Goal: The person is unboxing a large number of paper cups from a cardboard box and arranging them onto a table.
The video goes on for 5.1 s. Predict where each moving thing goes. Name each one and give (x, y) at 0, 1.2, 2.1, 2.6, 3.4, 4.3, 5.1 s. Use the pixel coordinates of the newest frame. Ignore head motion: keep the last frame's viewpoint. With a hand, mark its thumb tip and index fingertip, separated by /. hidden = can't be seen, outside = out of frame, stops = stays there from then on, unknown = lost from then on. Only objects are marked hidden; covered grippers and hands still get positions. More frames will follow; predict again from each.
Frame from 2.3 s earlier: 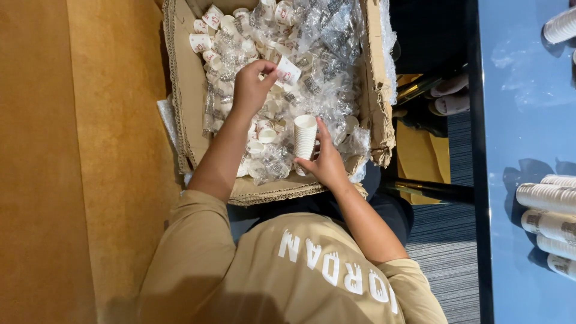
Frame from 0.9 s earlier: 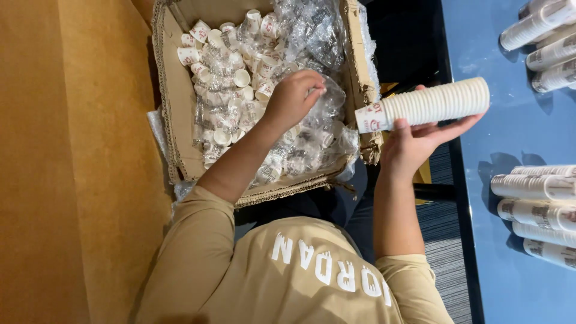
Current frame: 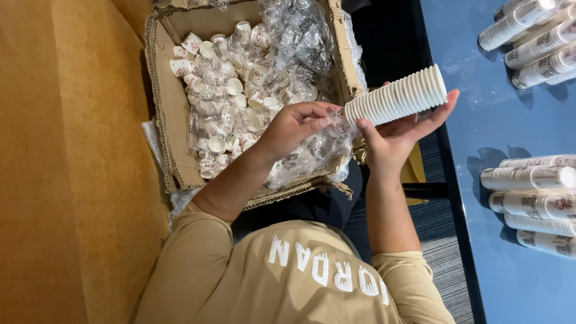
tall stack of white paper cups: (389, 101) (384, 123) (371, 141) (352, 142) (320, 152) (320, 149) (324, 168)
clear plastic sleeve: (335, 131) (330, 151) (332, 164) (336, 166) (332, 146) (330, 138) (336, 156)
left hand: (325, 122)/(331, 121) (336, 146)/(346, 119) (342, 178)/(341, 139) (346, 173)/(339, 132) (329, 138)/(327, 133) (313, 154)/(317, 127) (332, 159)/(328, 150)
right hand: (360, 119)/(454, 102) (354, 144)/(446, 126) (351, 158)/(438, 135) (367, 173)/(401, 136) (321, 166)/(332, 152) (319, 158)/(337, 155) (337, 157)/(343, 155)

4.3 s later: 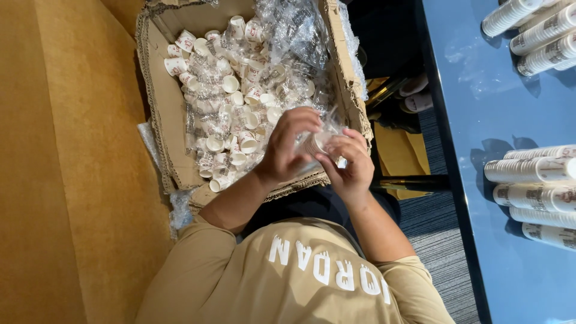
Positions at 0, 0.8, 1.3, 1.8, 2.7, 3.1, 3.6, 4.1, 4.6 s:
tall stack of white paper cups: (317, 146) (326, 166) (327, 170) (311, 148) (575, 284) outside (517, 227) stops
clear plastic sleeve: (322, 137) (330, 155) (329, 164) (313, 142) outside outside outside hidden hidden
left hand: (307, 153)/(311, 124) (328, 156)/(324, 147) (330, 142)/(324, 126) (303, 102)/(303, 97) (304, 100)/(310, 104) (291, 102)/(296, 105) (257, 140)/(251, 119) (276, 176)/(276, 161) (250, 101)/(236, 73)
right hand: (315, 156)/(333, 152) (333, 155)/(339, 152) (345, 145)/(356, 133) (325, 145)/(338, 122) (526, 266)/(567, 285) (523, 257)/(567, 273) (404, 176)/(413, 167) (302, 162)/(297, 145) (298, 98)/(304, 67)

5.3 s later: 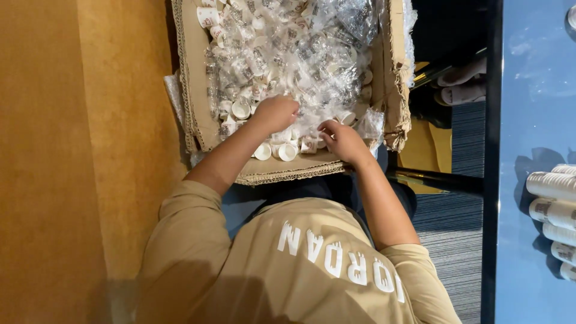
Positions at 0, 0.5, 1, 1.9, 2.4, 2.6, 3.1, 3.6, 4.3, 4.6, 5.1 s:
short stack of white paper cups: hidden hidden (325, 122) (337, 120) (322, 128) (321, 130) (322, 126) (320, 126) (322, 128) (329, 122) (327, 124)
white paper cup with red print: hidden hidden hidden hidden (296, 114) (319, 128) hidden hidden hidden hidden hidden
left hand: (291, 115)/(290, 112) (283, 107)/(286, 108) (309, 113)/(308, 107) (268, 117)/(273, 105) (291, 116)/(292, 104) (317, 129)/(316, 118) (270, 111)/(277, 107) (274, 106)/(276, 105) (318, 139)/(313, 135) (287, 108)/(285, 109) (298, 89)/(295, 71)
right hand: (323, 135)/(320, 127) (346, 119)/(373, 87) (328, 131)/(333, 111) (329, 128)/(341, 104) (321, 140)/(328, 111) (317, 144)/(323, 114) (318, 139)/(327, 114) (318, 141)/(325, 113) (318, 144)/(326, 110) (320, 138)/(334, 106) (319, 138)/(336, 107)

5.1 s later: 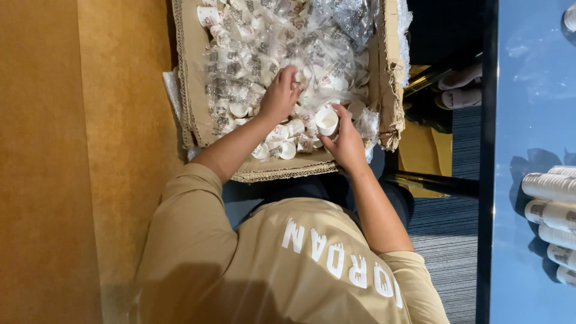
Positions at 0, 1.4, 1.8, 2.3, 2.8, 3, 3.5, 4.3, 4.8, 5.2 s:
crumpled clear plastic wrap: (344, 22) (344, 22) (344, 22) outside (254, 52) (280, 16) hidden hidden hidden hidden
left hand: (298, 88)/(295, 70) (320, 110)/(319, 111) (258, 59)/(227, 28) (340, 29)/(354, 19) (233, 60)/(233, 59) (275, 32)/(273, 21) (324, 49)/(318, 50) (306, 86)/(305, 79) (309, 107)/(306, 102) (311, 112)/(305, 110)
right hand: (318, 136)/(335, 105) (316, 146)/(324, 109) (316, 143)/(326, 106) (319, 143)/(327, 106) (319, 144)/(328, 106) (317, 144)/(327, 106) (319, 144)/(328, 106) (318, 145)/(327, 106) (317, 146)/(328, 108) (316, 149)/(330, 105)

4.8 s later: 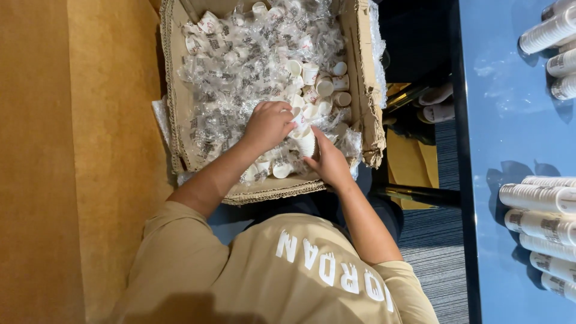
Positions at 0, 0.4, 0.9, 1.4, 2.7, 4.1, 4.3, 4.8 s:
short stack of white paper cups: (304, 141) (303, 145) (308, 143) (309, 138) (318, 133) (333, 130) (337, 128) (325, 129)
left hand: (294, 126)/(291, 122) (296, 130)/(291, 129) (314, 131)/(305, 130) (314, 72)/(316, 60) (314, 62)/(315, 62) (345, 88)/(347, 79) (331, 100)/(331, 94) (326, 105)/(322, 105)
right hand: (304, 162)/(313, 127) (303, 166)/(314, 124) (306, 162)/(314, 125) (307, 157)/(319, 121) (309, 153)/(333, 115) (315, 152)/(352, 121) (318, 150)/(357, 120) (312, 153)/(342, 120)

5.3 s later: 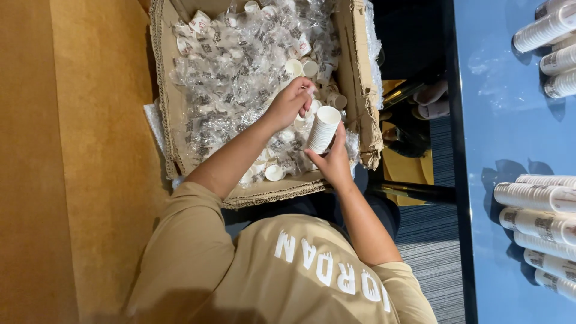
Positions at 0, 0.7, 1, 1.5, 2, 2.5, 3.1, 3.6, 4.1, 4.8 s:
short stack of white paper cups: (323, 130) (324, 129) (312, 130) (307, 133) (307, 134) (305, 139) (336, 127) (330, 127) (315, 127) (328, 124)
white paper cup with red print: hidden hidden (300, 92) (299, 104) (304, 117) hidden hidden hidden hidden hidden
left hand: (312, 97)/(314, 95) (281, 113)/(280, 111) (290, 97)/(288, 95) (298, 105)/(294, 102) (296, 113)/(296, 108) (297, 112)/(306, 110) (291, 93)/(293, 94) (292, 90)/(293, 79) (313, 126)/(315, 117) (290, 99)/(293, 99)
right hand: (305, 152)/(339, 118) (305, 150)/(338, 118) (301, 153)/(328, 117) (298, 157)/(320, 118) (300, 158)/(321, 118) (303, 160)/(314, 125) (315, 140)/(340, 121) (313, 143)/(334, 122) (308, 148)/(323, 118) (309, 144)/(332, 120)

